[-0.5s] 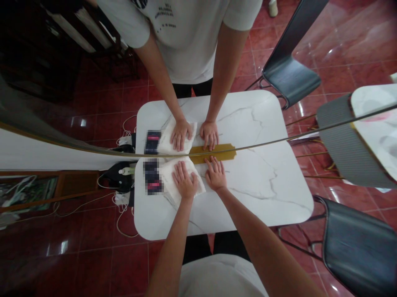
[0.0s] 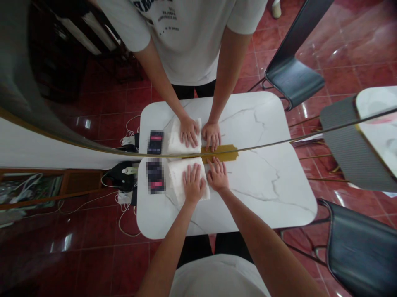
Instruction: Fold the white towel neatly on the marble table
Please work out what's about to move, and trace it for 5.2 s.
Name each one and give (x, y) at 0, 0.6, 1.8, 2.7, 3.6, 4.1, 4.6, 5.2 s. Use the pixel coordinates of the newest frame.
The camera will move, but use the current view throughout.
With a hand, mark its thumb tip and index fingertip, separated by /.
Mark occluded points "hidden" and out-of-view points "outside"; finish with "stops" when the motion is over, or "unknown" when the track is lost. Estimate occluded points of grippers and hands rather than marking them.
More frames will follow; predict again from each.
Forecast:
white towel: (188, 180) (192, 188) (196, 205) (222, 199) (221, 203) hidden hidden hidden
left hand: (202, 179)/(200, 166) (207, 186)/(205, 173) (188, 197)/(186, 184) (216, 193)/(214, 178) (205, 203)/(201, 193) unknown
right hand: (210, 172)/(208, 160) (210, 172)/(208, 160) (201, 211)/(195, 198) (229, 204)/(223, 190) (233, 202)/(223, 194) unknown

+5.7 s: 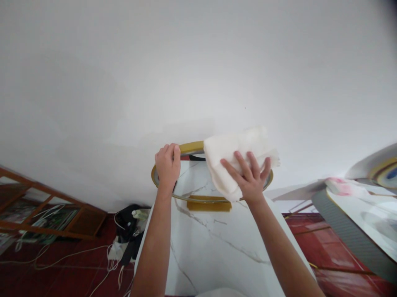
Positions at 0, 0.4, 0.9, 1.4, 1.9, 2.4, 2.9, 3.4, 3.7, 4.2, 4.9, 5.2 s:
white towel: (238, 162) (237, 162) (225, 160) (216, 155) (223, 154) (207, 152) (201, 153) (163, 172) (165, 182) (176, 191) (191, 203) (184, 201)
left hand: (178, 147)/(180, 151) (177, 147)/(181, 150) (178, 146)/(181, 150) (178, 147)/(181, 152) (178, 146)/(181, 150) (165, 155)/(171, 149) (153, 178)/(162, 173) (157, 178)/(161, 175) (155, 181)/(160, 177) (156, 184)/(159, 178) (161, 192)/(166, 187) (164, 193)/(169, 189)
right hand: (230, 171)/(225, 160) (230, 172)/(223, 162) (216, 174)/(210, 157) (208, 168)/(204, 143) (210, 167)/(209, 143) (195, 166)/(189, 148) (189, 169)/(182, 151) (172, 186)/(149, 180) (171, 191)/(152, 185) (179, 201)/(166, 193) (188, 212)/(182, 205) (183, 211)/(176, 202)

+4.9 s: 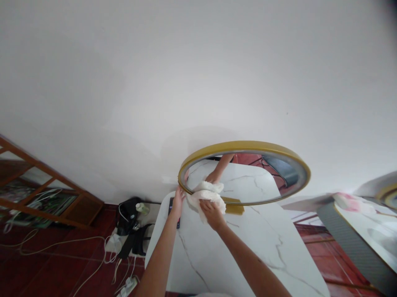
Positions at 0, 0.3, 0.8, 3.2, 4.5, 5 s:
white towel: (207, 202) (202, 199) (208, 205) (347, 220) (306, 188) (282, 203)
left hand: (178, 187)/(183, 183) (181, 189)/(185, 185) (182, 192)/(187, 188) (304, 176)/(323, 165) (302, 173)/(314, 164) (302, 174)/(315, 164)
right hand: (204, 211)/(197, 203) (200, 209)/(194, 199) (209, 216)/(201, 206) (353, 217)/(343, 200) (305, 188)/(311, 176) (286, 201)/(290, 193)

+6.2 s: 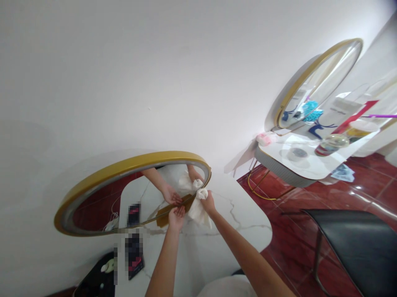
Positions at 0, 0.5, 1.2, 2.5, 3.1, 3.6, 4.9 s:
white towel: (200, 207) (203, 200) (200, 213) (190, 214) (182, 208) (151, 209) (140, 216)
left hand: (179, 209)/(178, 205) (171, 214)/(170, 211) (170, 217)/(171, 213) (174, 235)/(172, 219) (83, 250)/(69, 246) (67, 236)/(53, 225) (79, 233)/(52, 226)
right hand: (201, 197)/(204, 194) (207, 193)/(209, 190) (202, 205)/(202, 205) (186, 217)/(178, 212) (187, 212)/(175, 200) (145, 220)/(125, 219) (135, 230)/(114, 232)

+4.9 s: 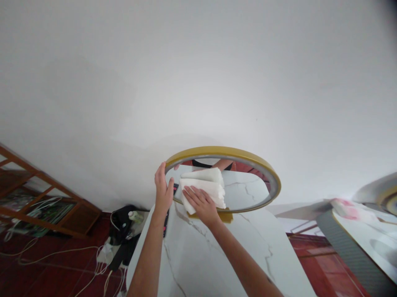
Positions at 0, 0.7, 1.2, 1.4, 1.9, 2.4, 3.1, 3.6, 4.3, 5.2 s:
white towel: (202, 195) (219, 200) (218, 203) (217, 202) (208, 196) (192, 180) (198, 195) (215, 189) (209, 209) (256, 190)
left hand: (173, 178)/(165, 164) (180, 187)/(171, 175) (204, 198)/(202, 195) (203, 198)/(202, 196) (194, 193)/(191, 191) (185, 184)/(180, 178) (196, 199)/(196, 196) (210, 193)/(210, 189) (204, 213)/(206, 208) (248, 198)/(250, 186)
right hand: (193, 202)/(184, 193) (212, 208)/(202, 196) (222, 217)/(214, 201) (229, 215)/(225, 204) (223, 197)/(227, 194) (204, 185)/(202, 174) (208, 204)/(201, 195) (225, 199)/(220, 193) (218, 219)/(214, 210) (264, 202)/(269, 190)

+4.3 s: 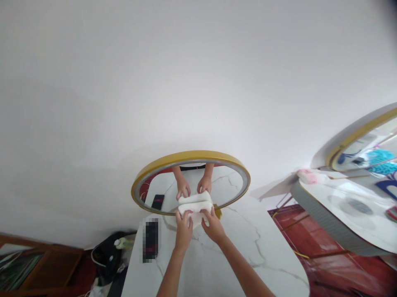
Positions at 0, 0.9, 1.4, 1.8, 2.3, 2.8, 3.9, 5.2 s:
white towel: (195, 212) (227, 184) (227, 194) (220, 208) (191, 217) (166, 203) (186, 265) (206, 283)
left hand: (190, 218)/(193, 212) (222, 193)/(221, 182) (222, 202)/(224, 193) (213, 216)/(216, 207) (187, 226)/(186, 217) (161, 211)/(157, 203) (169, 254)/(170, 243) (190, 270)/(202, 268)
right hand: (205, 220)/(200, 212) (236, 193)/(238, 181) (234, 200)/(235, 195) (225, 214)/(225, 207) (198, 226)/(195, 215) (174, 214)/(172, 200) (200, 255)/(196, 244) (200, 279)/(200, 266)

